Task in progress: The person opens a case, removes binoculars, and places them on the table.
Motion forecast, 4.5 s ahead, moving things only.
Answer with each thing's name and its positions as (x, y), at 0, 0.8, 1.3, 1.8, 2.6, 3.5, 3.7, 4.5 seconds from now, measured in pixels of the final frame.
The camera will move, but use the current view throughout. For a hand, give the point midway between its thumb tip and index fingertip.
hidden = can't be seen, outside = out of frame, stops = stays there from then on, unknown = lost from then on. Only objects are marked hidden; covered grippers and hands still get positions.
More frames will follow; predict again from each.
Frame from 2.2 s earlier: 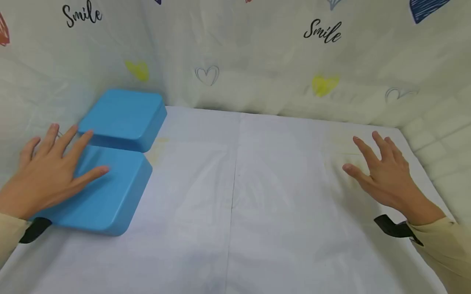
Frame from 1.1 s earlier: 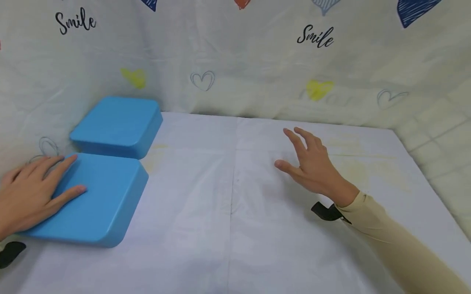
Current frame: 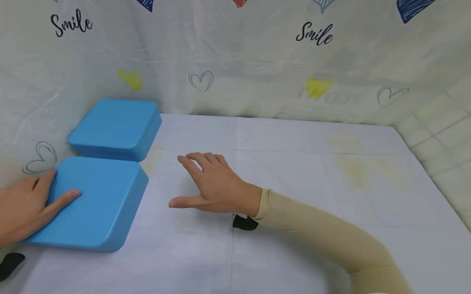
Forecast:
blue plastic case base: (90, 214) (92, 214) (94, 215) (98, 216) (117, 216) (146, 207) (153, 204) (171, 199)
blue plastic case lid: (83, 200) (88, 201) (92, 202) (97, 202) (116, 202) (146, 193) (153, 190) (171, 186)
left hand: (65, 179) (69, 188) (69, 199) (73, 201) (92, 196) (124, 190) (131, 189) (150, 184)
right hand: (181, 181) (135, 221) (134, 224) (139, 226) (161, 224) (190, 204) (194, 199) (211, 192)

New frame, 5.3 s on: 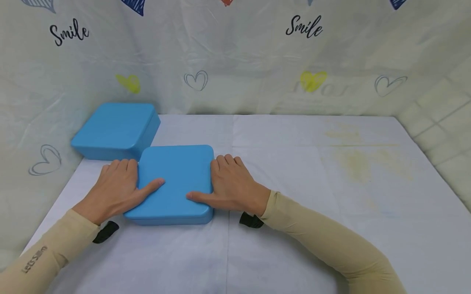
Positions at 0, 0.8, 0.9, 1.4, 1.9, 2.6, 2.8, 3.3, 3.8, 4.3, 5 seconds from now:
blue plastic case base: (174, 194) (180, 191) (180, 191) (182, 188) (197, 184) (223, 185) (233, 185) (254, 185) (276, 185) (291, 188) (306, 193)
blue plastic case lid: (174, 180) (180, 179) (180, 178) (183, 175) (197, 171) (223, 172) (232, 171) (255, 172) (276, 172) (292, 175) (307, 181)
left hand: (152, 181) (158, 177) (158, 177) (162, 173) (177, 169) (202, 167) (210, 168) (231, 168) (252, 169) (265, 174) (278, 180)
right hand: (210, 186) (216, 185) (216, 184) (218, 179) (234, 175) (261, 176) (271, 176) (292, 176) (315, 179) (329, 182) (345, 187)

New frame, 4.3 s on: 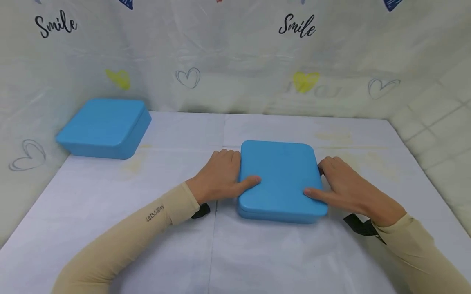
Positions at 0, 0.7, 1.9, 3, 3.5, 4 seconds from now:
blue plastic case base: (279, 190) (294, 196) (302, 201) (306, 200) stops
blue plastic case lid: (281, 177) (296, 183) (304, 187) (306, 189) stops
left hand: (253, 175) (266, 182) (271, 179) (268, 163) stops
right hand: (319, 185) (335, 190) (347, 188) (347, 176) stops

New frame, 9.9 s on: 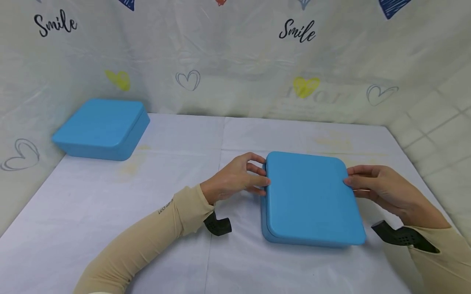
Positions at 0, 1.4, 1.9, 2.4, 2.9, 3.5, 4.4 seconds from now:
blue plastic case lid: (312, 196) (312, 196) (314, 195) (313, 193) (312, 189) (309, 186) (307, 180)
left hand: (274, 173) (275, 176) (275, 175) (274, 172) (273, 168) (271, 167) (269, 163)
right hand: (354, 179) (355, 183) (359, 180) (359, 178) (357, 174) (356, 171) (353, 169)

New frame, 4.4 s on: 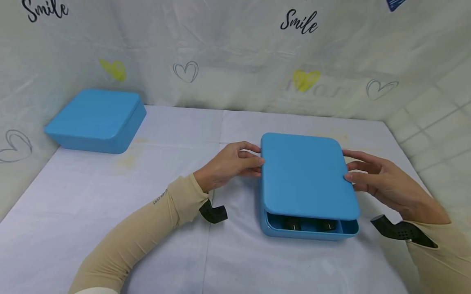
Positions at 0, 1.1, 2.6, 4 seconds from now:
blue plastic case lid: (306, 175) (302, 158) (299, 141) (291, 129)
left hand: (269, 158) (264, 143) (265, 130) (262, 120)
right hand: (352, 164) (351, 148) (344, 136) (333, 130)

